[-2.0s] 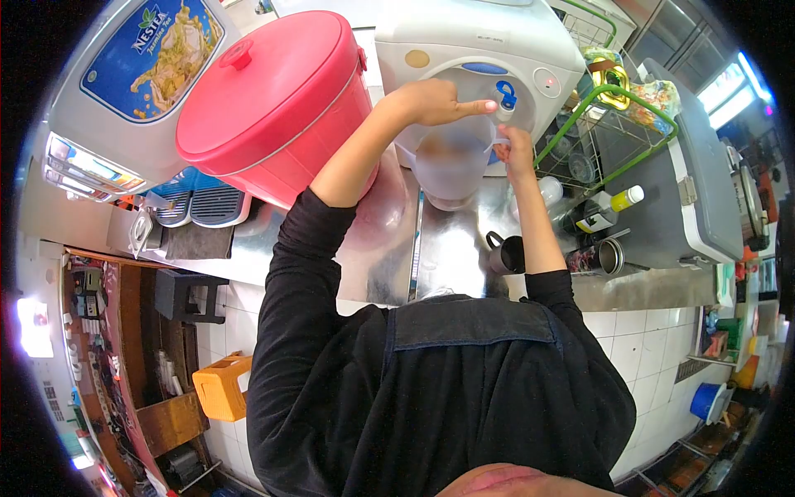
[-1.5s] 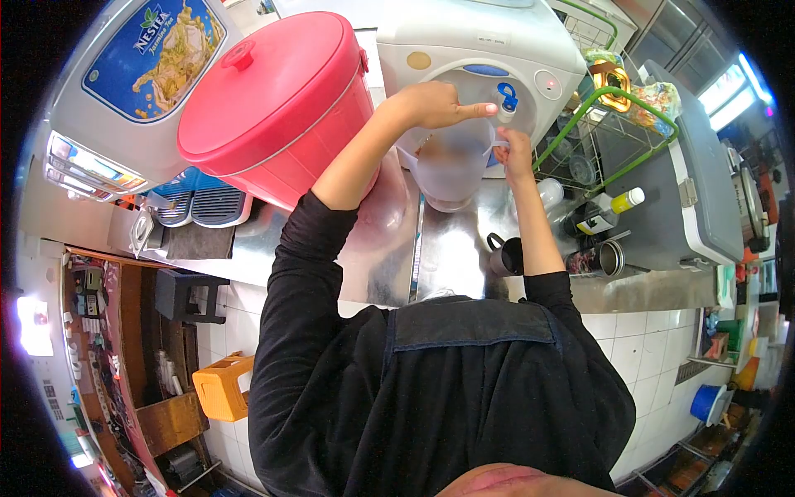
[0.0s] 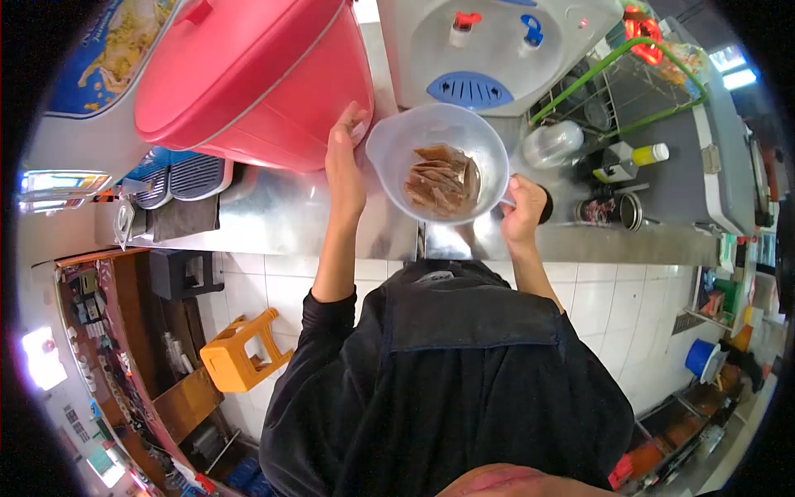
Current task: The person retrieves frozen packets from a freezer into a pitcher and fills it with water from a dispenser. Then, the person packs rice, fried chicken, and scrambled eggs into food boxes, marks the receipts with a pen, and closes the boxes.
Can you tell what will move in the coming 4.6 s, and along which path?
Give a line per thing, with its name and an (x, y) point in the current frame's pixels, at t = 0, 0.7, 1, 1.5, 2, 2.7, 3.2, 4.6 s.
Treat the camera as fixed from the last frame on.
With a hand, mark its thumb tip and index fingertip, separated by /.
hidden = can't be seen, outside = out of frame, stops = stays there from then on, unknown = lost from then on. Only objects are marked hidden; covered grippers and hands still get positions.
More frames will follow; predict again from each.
translucent plastic pitcher: (440, 163) (460, 207) (461, 208) (461, 208) (461, 208) hidden hidden hidden
left hand: (332, 127)/(349, 103) (360, 192)/(362, 164) (337, 212)/(335, 186) (327, 221)/(321, 199) (311, 257)/(299, 234) (421, 494)/outside outside outside
right hand: (515, 176)/(512, 199) (511, 232)/(508, 233) (485, 224)/(469, 212) (478, 210)/(465, 202) (477, 239)/(466, 238) (422, 483)/(422, 475) outside outside

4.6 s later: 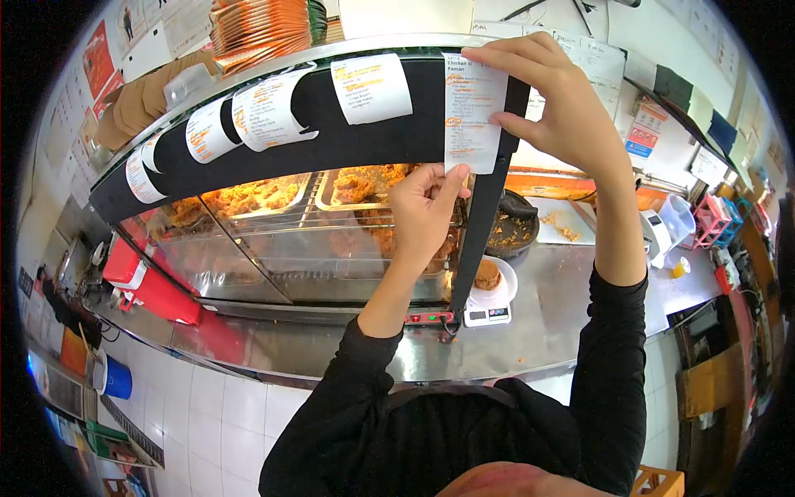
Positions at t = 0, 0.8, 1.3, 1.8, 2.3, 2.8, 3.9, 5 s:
red cooler lid: (122, 261) (122, 261) (122, 261) (118, 229) (94, 228) (88, 232) (112, 228) hidden
paper-wrapped rice portion: hidden hidden hidden hidden (165, 205) (169, 207) (123, 341) (590, 296)
left hand: (465, 169)/(463, 173) (343, 261)/(340, 263) (129, 305)/(107, 294) (112, 259)/(108, 241) (64, 227)/(68, 218) (62, 230)/(65, 221) (99, 250)/(95, 239) (595, 308)/(594, 283)
right hand: (508, 115)/(470, 54) (504, 115)/(465, 53) (447, 193)/(447, 168) (160, 297)/(152, 293) (162, 223)/(163, 217) (168, 213)/(176, 193) (129, 356)/(113, 311) (698, 257)/(716, 232)

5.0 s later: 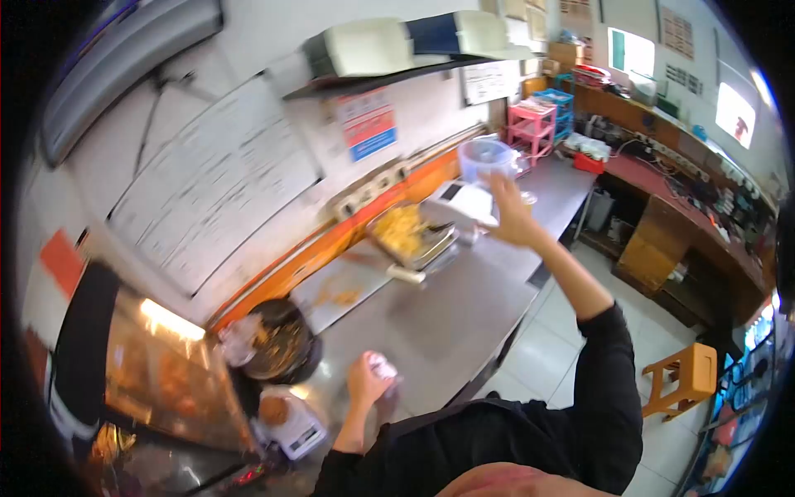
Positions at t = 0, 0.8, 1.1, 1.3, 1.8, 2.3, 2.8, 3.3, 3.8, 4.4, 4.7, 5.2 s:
paper-wrapped rice portion: (379, 368) hidden hidden hidden hidden (411, 368) stops
red and white food box: hidden hidden hidden hidden hidden (517, 42) (635, 86) (668, 171) (680, 171) (710, 191) (716, 193) (718, 195)
left hand: (392, 377)/(371, 355) (547, 78)/(552, 56) (481, 60)/(475, 55) (496, 58)/(492, 53) (525, 54)/(516, 49) (532, 56)/(523, 60) (608, 95)/(598, 67) (656, 175)/(664, 184) (682, 174)/(688, 180) (710, 192)/(713, 197) (716, 195)/(719, 199) (717, 195)/(719, 199)
right hand: (477, 229)/(479, 173) (519, 68)/(509, 56) (522, 62)/(518, 58) (522, 56)/(518, 56) (516, 45)/(507, 45) (530, 51)/(527, 47) (653, 87)/(649, 87) (688, 178)/(681, 174) (715, 202)/(713, 201) (749, 187)/(752, 188) stops

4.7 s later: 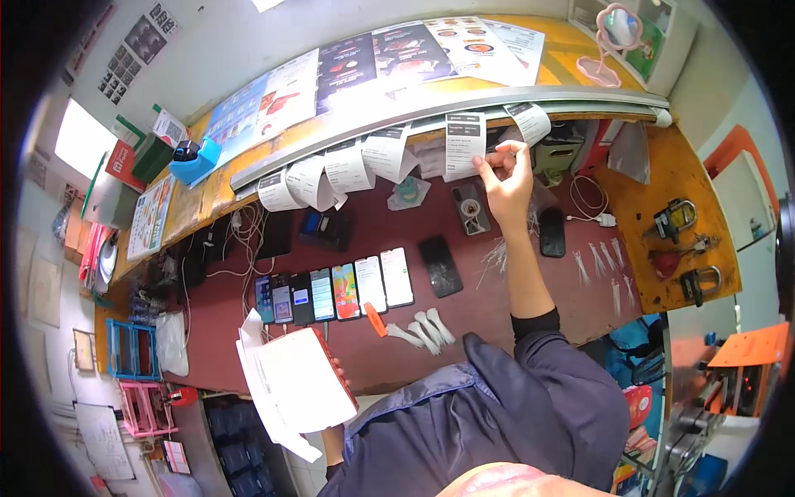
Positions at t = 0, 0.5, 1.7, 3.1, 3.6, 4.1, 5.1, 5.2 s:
red and white food box: (298, 383) (300, 398) (284, 478) outside outside outside outside outside
left hand: (305, 373)/(327, 360) (303, 387)/(323, 369) outside/(275, 482) outside outside unknown
right hand: (478, 158)/(499, 150) (478, 159)/(498, 150) outside outside outside unknown

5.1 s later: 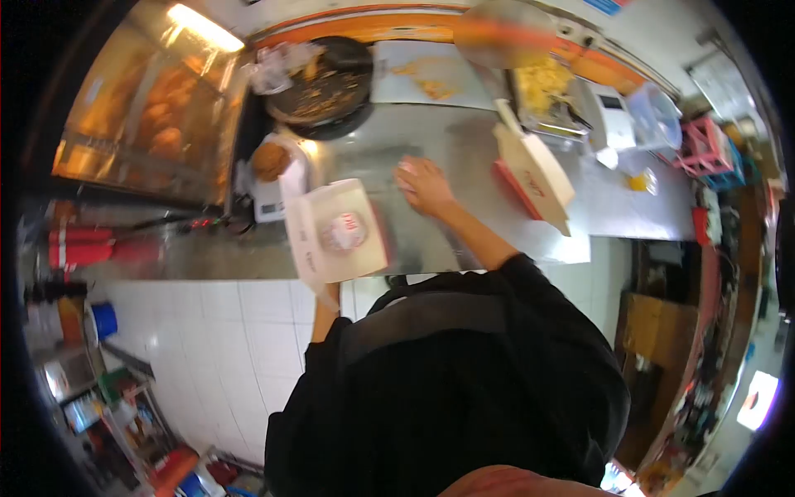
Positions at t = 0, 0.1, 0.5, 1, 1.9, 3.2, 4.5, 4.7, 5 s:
paper-wrapped rice portion: (344, 232) (350, 219) (424, 208) (459, 193) (459, 193) hidden hidden hidden hidden
paper-wrapped rice portion: (409, 170) (417, 155) (559, 168) hidden hidden hidden hidden hidden hidden
red and white food box: (338, 232) (341, 220) (425, 208) (456, 182) stops
red and white food box: (534, 174) (534, 174) (534, 174) (512, 186) (504, 182) stops
sliding glass door of food warmer: hidden hidden hidden hidden (92, 258) (77, 265) (69, 235) stops
left hand: (338, 227)/(359, 223) (341, 222)/(361, 219) (395, 195)/(414, 195) (396, 160)/(396, 152) (253, 207)/(256, 194) (112, 232)/(93, 223) (102, 216)/(85, 213) stops
right hand: (409, 190)/(399, 166) (411, 175)/(410, 147) (555, 176)/(545, 160) (499, 194)/(494, 174) (264, 223)/(250, 206) (168, 348)/(148, 299) (142, 141)/(154, 121) (139, 150)/(146, 129) (147, 152)/(153, 132)

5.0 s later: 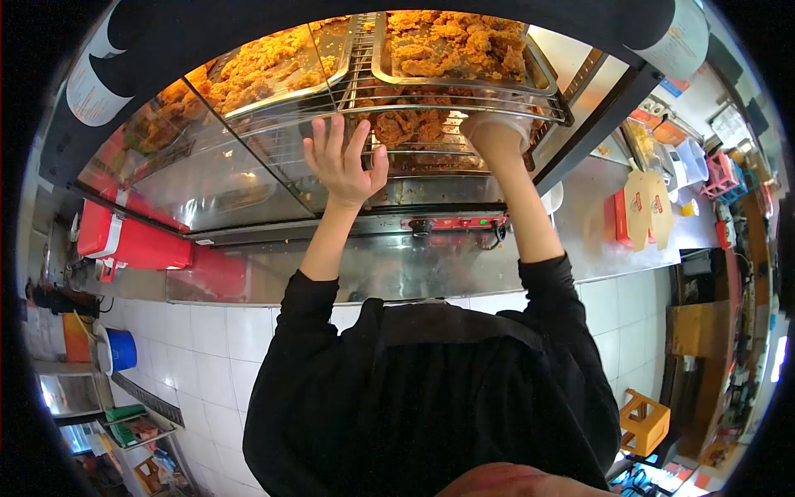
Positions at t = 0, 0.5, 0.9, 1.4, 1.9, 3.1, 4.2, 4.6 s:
sliding glass door of food warmer: (298, 130) (315, 132) (322, 132) (327, 117) hidden (334, 129) (578, 157) hidden
fried chicken piece: hidden hidden hidden (543, 208) (671, 218) hidden (647, 207) (647, 207)
fried chicken piece: hidden hidden hidden hidden hidden hidden (703, 250) (678, 204)
left hand: (382, 147)/(366, 119) (423, 151)/(415, 125) (431, 152)/(425, 127) (424, 153)/(406, 128) (426, 135)/(371, 128) (374, 136)/(312, 127) (536, 170)/(500, 129) (632, 190)/(615, 173)
right hand: (471, 109)/(483, 92) (468, 118)/(475, 90) (475, 118)/(472, 94) (532, 196)/(567, 192) (676, 215)/(674, 214) (507, 150)/(506, 145) (698, 245)/(712, 246) (676, 209)/(677, 207)

